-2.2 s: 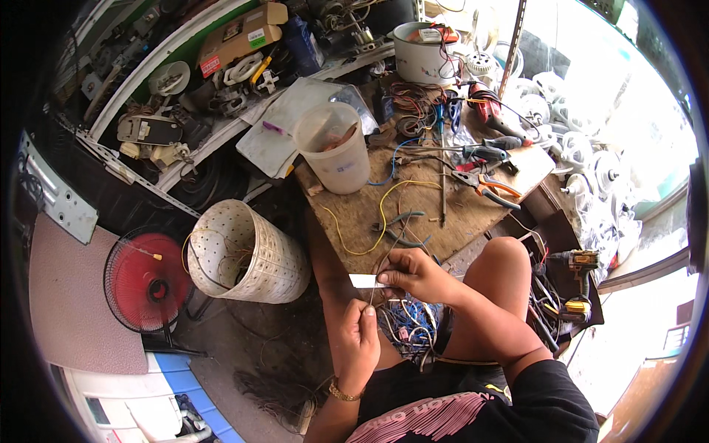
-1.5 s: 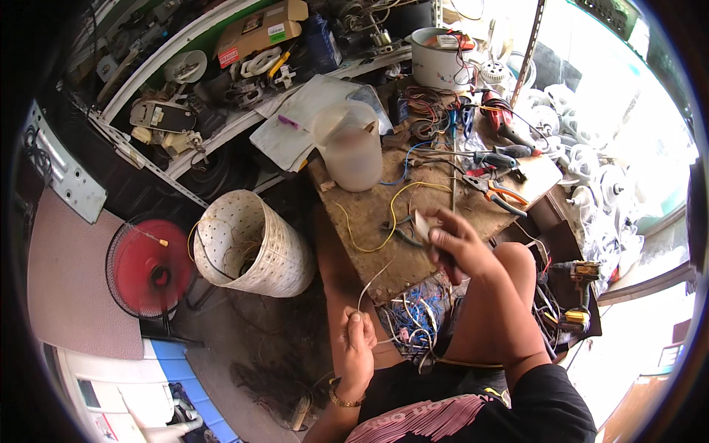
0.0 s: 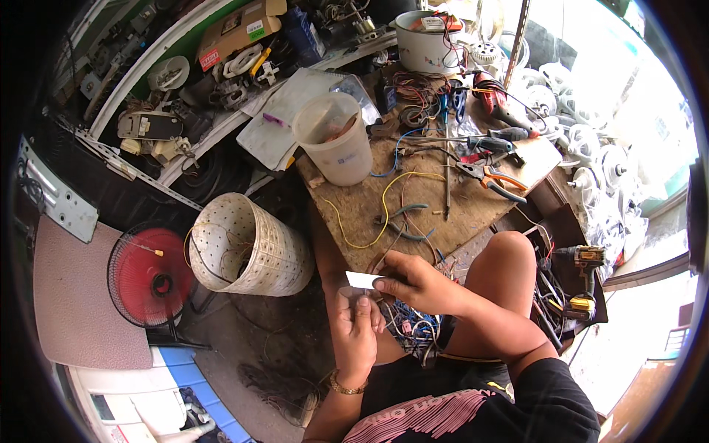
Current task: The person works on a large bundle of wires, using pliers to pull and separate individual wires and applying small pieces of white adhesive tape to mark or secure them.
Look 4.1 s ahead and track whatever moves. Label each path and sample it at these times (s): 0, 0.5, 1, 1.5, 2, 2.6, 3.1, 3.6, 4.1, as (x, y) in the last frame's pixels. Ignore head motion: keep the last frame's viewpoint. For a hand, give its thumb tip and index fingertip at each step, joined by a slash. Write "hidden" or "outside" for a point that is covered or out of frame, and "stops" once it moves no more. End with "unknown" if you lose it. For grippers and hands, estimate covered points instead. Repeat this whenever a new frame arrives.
red-handled utility knife: (382, 284) (382, 284) (384, 284) (384, 285) (428, 218) (387, 292) (381, 316) (373, 277) (388, 268)
thin white wire: (367, 293) (370, 294) (373, 298) (372, 302) (362, 331) (368, 321) (367, 333) (335, 296) (351, 284)
left hand: (364, 295)/(369, 298) (369, 298)/(370, 299) (370, 307)/(371, 305) (371, 313)/(373, 313) (361, 338)/(370, 339) (366, 325)/(361, 319) (358, 350)/(353, 345) (324, 329)/(322, 326) (335, 310)/(335, 305)
right hand: (375, 285)/(378, 277) (377, 286)/(378, 279) (377, 286)/(377, 285) (376, 286)/(375, 285) (417, 217)/(414, 213) (362, 292)/(364, 288) (349, 305)/(353, 274) (341, 261)/(342, 244) (351, 229)/(356, 216)

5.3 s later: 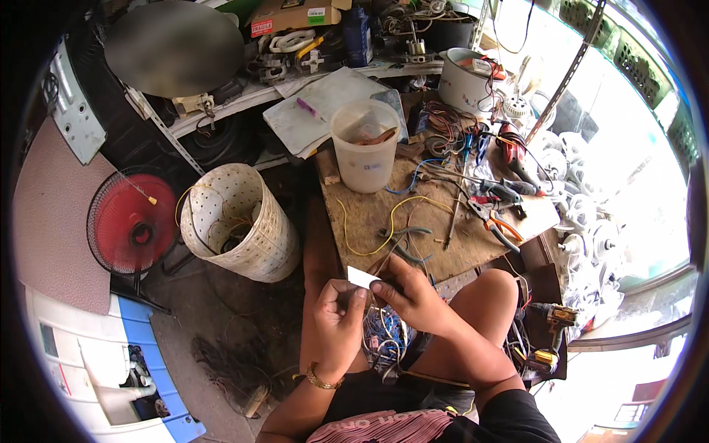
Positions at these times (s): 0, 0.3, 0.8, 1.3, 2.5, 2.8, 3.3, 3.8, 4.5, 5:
red-handled utility knife: (380, 287) (378, 291) (379, 296) (431, 242) (381, 310) (382, 308) (398, 295) (383, 317) (429, 274) (431, 212)
thin white wire: (367, 291) (368, 295) (368, 301) (367, 317) (368, 321) (369, 323) (357, 327) (365, 334) (355, 353) (357, 326)
left hand: (363, 291)/(359, 294) (364, 297)/(360, 297) (365, 305)/(359, 309) (359, 324)/(356, 328) (366, 333)/(360, 334) (365, 335)/(360, 338) (350, 334)/(349, 341) (356, 343)/(357, 345) (353, 356)/(350, 361) (350, 336)/(347, 341)
right hand: (374, 286)/(378, 278) (374, 288)/(378, 284) (376, 291)/(379, 291) (420, 243)/(417, 244) (375, 301)/(380, 302) (378, 295)/(380, 295) (396, 283)/(395, 270) (378, 310)/(387, 304) (424, 259)/(418, 252) (424, 220)/(430, 193)

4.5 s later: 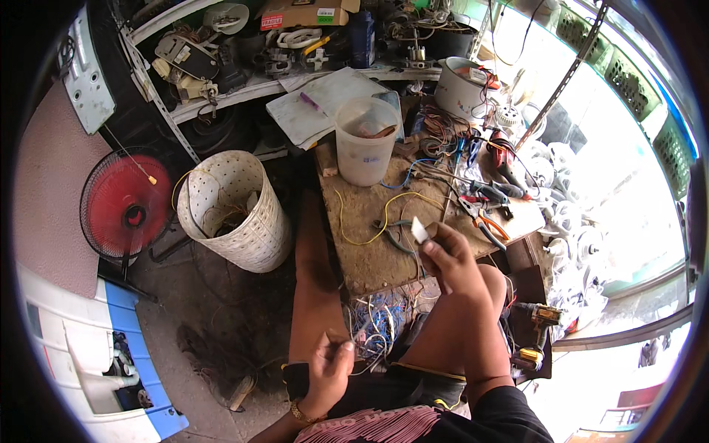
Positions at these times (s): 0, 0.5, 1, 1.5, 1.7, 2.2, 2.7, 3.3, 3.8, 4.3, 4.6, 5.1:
red-handled utility knife: (430, 249) (427, 202) (430, 221) (430, 221) (430, 221) (432, 201) (394, 268) (386, 287) (388, 289) stops
thin white wire: (351, 333) (354, 307) (351, 298) (362, 294) (348, 287) (353, 277) (363, 288) (360, 297) (363, 302) stops
left hand: (349, 336)/(346, 342) (347, 316)/(344, 322) (341, 309)/(343, 313) (354, 289)/(351, 294) (344, 279)/(351, 285) (351, 275)/(356, 280) (356, 281)/(361, 278) (356, 299)/(362, 300) (358, 303)/(363, 304) (360, 305)/(362, 292) stops
right hand: (421, 243)/(414, 238) (418, 213)/(425, 187) (373, 246)/(375, 245) (360, 269)/(367, 275) (383, 212)/(386, 211) (417, 194)/(424, 188) (374, 283)/(381, 245) (370, 294)/(377, 269) (370, 302)/(377, 273) (370, 305)/(376, 279) stops

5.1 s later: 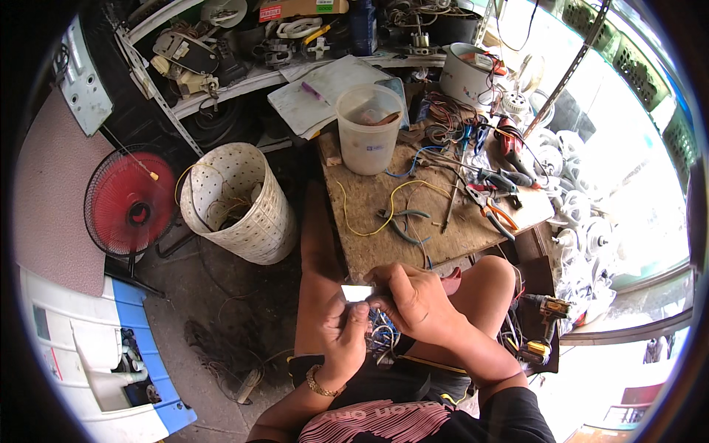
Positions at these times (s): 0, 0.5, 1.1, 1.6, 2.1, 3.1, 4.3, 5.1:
red-handled utility knife: (385, 291) (386, 293) (401, 295) (425, 197) (436, 212) stops
thin white wire: (366, 302) (366, 304) (367, 290) (358, 276) (378, 285) (377, 303) (369, 304) (366, 296)
left hand: (364, 303)/(365, 288) (364, 305)/(362, 292) (357, 287)/(364, 286) (352, 271)/(358, 272) (370, 283)/(376, 285) (373, 305)/(370, 301) (341, 288)/(337, 291) (340, 280)/(336, 283)
right hand: (373, 303)/(379, 276) (372, 304)/(377, 280) (390, 260)/(371, 258) (397, 218)/(410, 200) (387, 272)/(387, 272) (384, 301)/(385, 296) (398, 304)/(394, 305) (381, 303)/(385, 285)

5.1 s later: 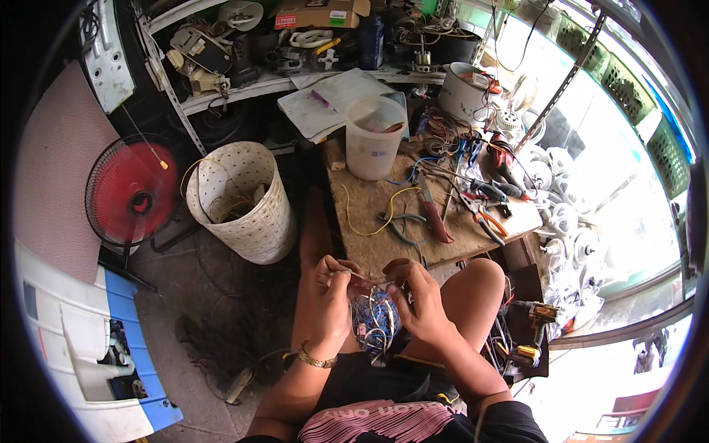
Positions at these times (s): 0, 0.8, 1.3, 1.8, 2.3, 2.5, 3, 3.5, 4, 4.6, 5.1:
thin white wire: (370, 285) (346, 282) (360, 279) (373, 250) (339, 239) hidden hidden hidden hidden hidden hidden
thin white wire: hidden hidden hidden hidden hidden hidden hidden hidden (381, 293) (355, 294) (348, 235)
left hand: (346, 269)/(343, 272) (323, 226)/(327, 232) (325, 221)/(330, 227) (334, 185)/(335, 188) (337, 185)/(337, 190) (387, 291)/(400, 295) (408, 299)/(412, 293) (351, 258)/(363, 263) (289, 273)/(292, 272) (330, 295)/(331, 296) (334, 294)/(341, 296)
right hand: (384, 291)/(388, 274) (366, 280)/(364, 270) (374, 282)/(377, 286) (417, 265)/(409, 279) (482, 281)/(481, 293) (475, 257)/(476, 267) (451, 227)/(432, 215) (392, 288)/(390, 262) (390, 297)/(390, 295) (398, 295)/(391, 298) (423, 218)/(426, 209)

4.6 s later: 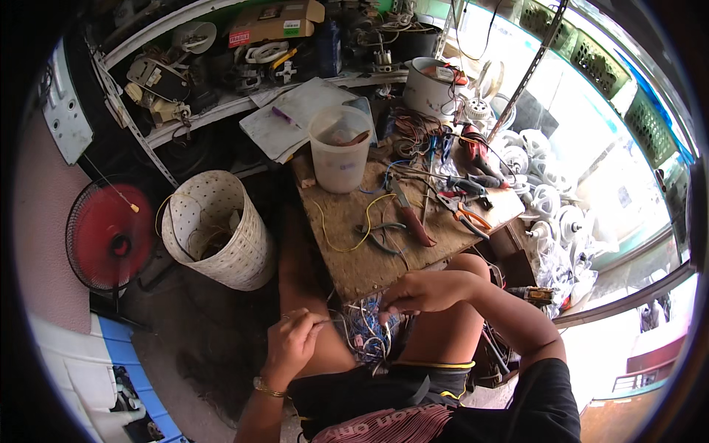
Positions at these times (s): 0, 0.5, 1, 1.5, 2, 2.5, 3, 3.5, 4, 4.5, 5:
red-handled utility knife: (409, 217) (408, 210) (402, 225) (383, 240) (386, 252) (367, 262) (355, 267) (330, 299) (344, 293) (336, 287) (328, 301)
thin white wire: (343, 317) (328, 255) (315, 247) (319, 248) (323, 237) (348, 261) (318, 250) (328, 263) (326, 266) (340, 272) (337, 271)
left hand: (319, 321)/(321, 321) (324, 316)/(331, 317) (332, 304)/(321, 284) (324, 302)/(323, 289) (329, 292)/(333, 286) (332, 299)/(336, 297) (323, 298)/(326, 296) (320, 312)/(321, 311) (324, 315)/(325, 315) (309, 299)/(311, 304) (316, 311)/(317, 307)
right hand: (387, 312)/(381, 315) (402, 225)/(405, 215) (410, 234)/(401, 223) (389, 260)/(375, 243) (390, 256)/(377, 250) (348, 263)/(348, 266) (348, 265)/(348, 268) (332, 310)/(330, 303) (332, 293)/(328, 289) (323, 290)/(328, 287) (333, 307)/(328, 299)

